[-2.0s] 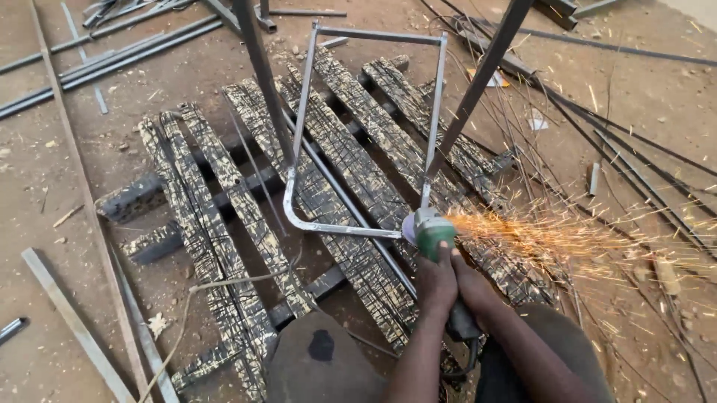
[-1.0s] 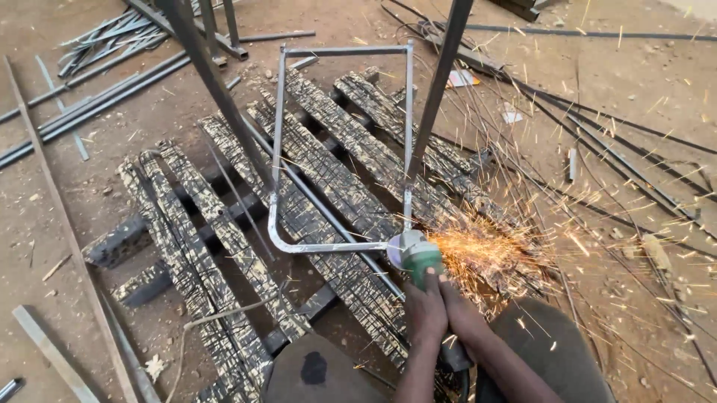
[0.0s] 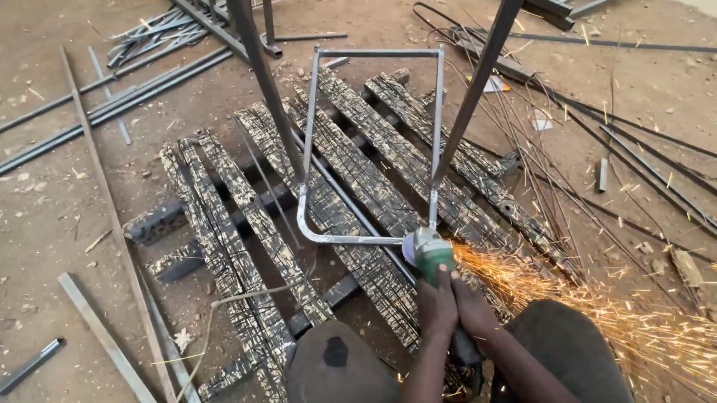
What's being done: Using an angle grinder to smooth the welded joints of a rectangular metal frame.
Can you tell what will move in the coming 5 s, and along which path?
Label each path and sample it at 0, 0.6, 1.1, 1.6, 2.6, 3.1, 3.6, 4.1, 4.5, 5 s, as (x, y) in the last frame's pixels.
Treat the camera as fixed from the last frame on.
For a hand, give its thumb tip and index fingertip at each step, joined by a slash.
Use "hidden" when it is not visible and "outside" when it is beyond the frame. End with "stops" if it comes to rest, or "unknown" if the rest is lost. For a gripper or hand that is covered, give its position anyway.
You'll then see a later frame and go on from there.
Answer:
green angle grinder: (437, 264) (447, 252) (451, 252) (449, 251) (438, 262) (444, 270) (452, 258) stops
left hand: (442, 272)/(441, 289) (452, 265)/(451, 281) (454, 253)/(450, 269) (454, 249)/(452, 269) (442, 258)/(440, 274) (449, 262)/(447, 278) (453, 259)/(451, 272) (450, 260)/(453, 271) (454, 261)/(451, 266) (452, 257)/(457, 262)
right hand: (454, 271)/(444, 292) (460, 255)/(452, 280) (468, 262)/(461, 291) (468, 264)/(460, 293) (458, 271)/(448, 296) (460, 261)/(447, 286) (467, 265)/(460, 288) (465, 268)/(462, 288) stops

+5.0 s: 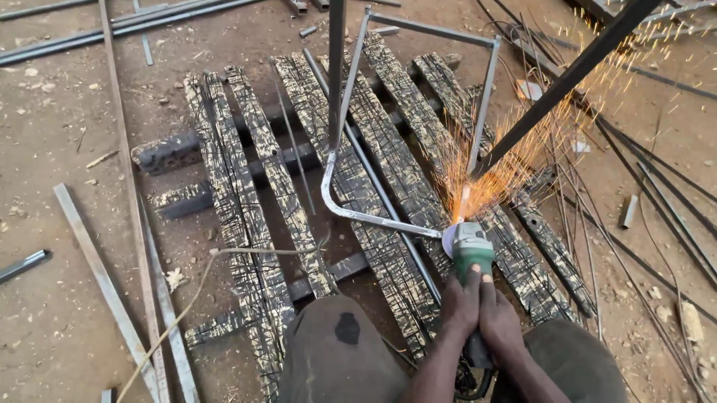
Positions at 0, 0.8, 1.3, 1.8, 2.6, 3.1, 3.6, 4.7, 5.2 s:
green angle grinder: (473, 264) (478, 264) (479, 262) (481, 264) (470, 262) (474, 258) (473, 261) (464, 260) (455, 263)
left hand: (475, 265)/(474, 271) (478, 263)/(475, 275) (478, 261)/(482, 275) (478, 264)/(480, 277) (472, 261)/(480, 273) (473, 261)/(481, 277) (472, 261)/(479, 276) (468, 259)/(475, 278) (460, 267)/(464, 277)
right hand: (487, 278)/(478, 297) (492, 275)/(480, 296) (491, 271)/(480, 296) (492, 273)/(484, 291) (485, 269)/(476, 291) (485, 272)/(475, 297) (484, 272)/(477, 294) (479, 267)/(470, 293) (473, 272)/(466, 290)

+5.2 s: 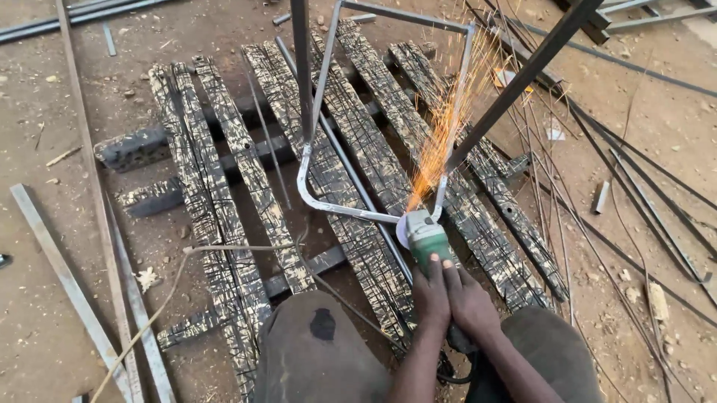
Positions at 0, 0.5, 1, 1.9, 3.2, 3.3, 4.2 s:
green angle grinder: (431, 251) (445, 255) (465, 244) (445, 249) (445, 258) (451, 239) (458, 231)
left hand: (436, 255)/(441, 265) (446, 258)/(447, 268) (465, 245)/(468, 258) (448, 249)/(444, 264) (455, 250)/(447, 265) (457, 239)/(446, 254) (464, 235)/(452, 257)
right hand: (448, 259)/(443, 278) (459, 267)/(456, 289) (476, 256)/(466, 285) (460, 260)/(445, 282) (465, 259)/(452, 286) (466, 256)/(453, 281) (474, 239)/(453, 269)

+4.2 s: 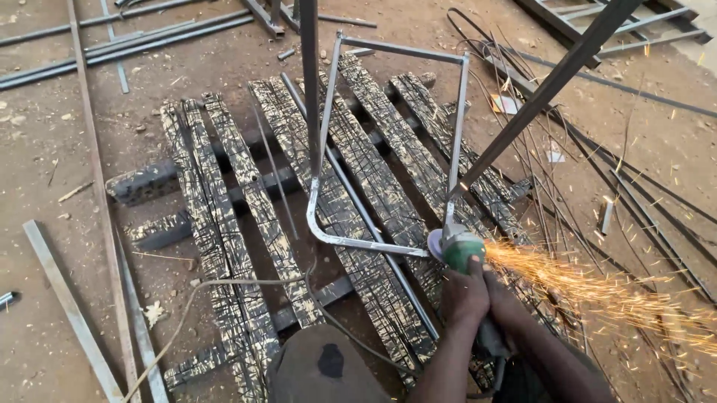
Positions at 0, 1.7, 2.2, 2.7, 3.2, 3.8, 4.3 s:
green angle grinder: (465, 256) (454, 276) (461, 266) (424, 281) (439, 279) (449, 281) (444, 277)
left hand: (471, 261)/(460, 282) (464, 280)/(447, 292) (472, 279)/(441, 273) (438, 290)/(410, 293) (442, 279)/(436, 295) (453, 279)/(446, 294) (450, 279)/(441, 297)
right hand: (482, 264)/(462, 294) (460, 324)/(441, 337) unknown

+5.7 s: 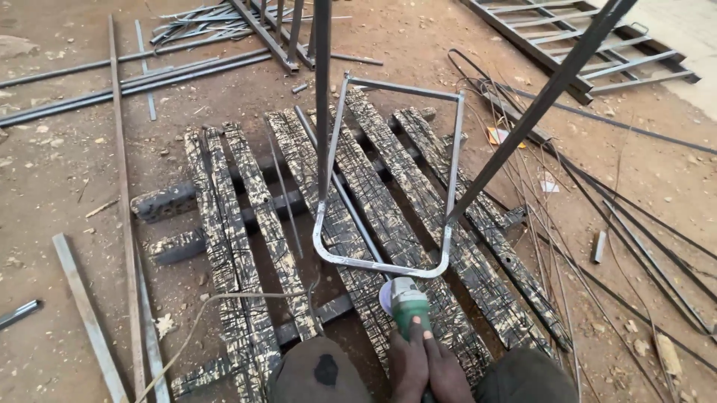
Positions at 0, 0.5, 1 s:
green angle grinder: (411, 316) (436, 318) (441, 312)
left hand: (416, 318)/(413, 335) (438, 319)/(435, 336) (442, 316)/(442, 329)
right hand: (429, 334)/(423, 347) (443, 357)/(448, 339) (454, 333)/(449, 345)

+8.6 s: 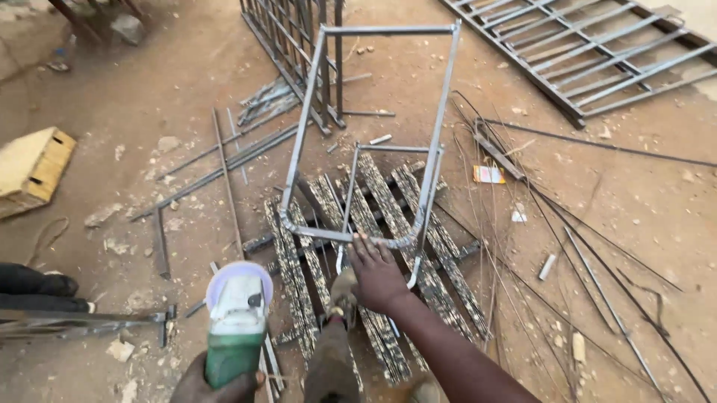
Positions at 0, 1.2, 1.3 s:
green angle grinder: (235, 347) (370, 283) (378, 284)
left hand: (259, 372)/(233, 358) (356, 278)/(366, 299) (357, 277)/(366, 299)
right hand: (349, 282)/(347, 245) (373, 291)/(362, 293) (380, 292)/(369, 293)

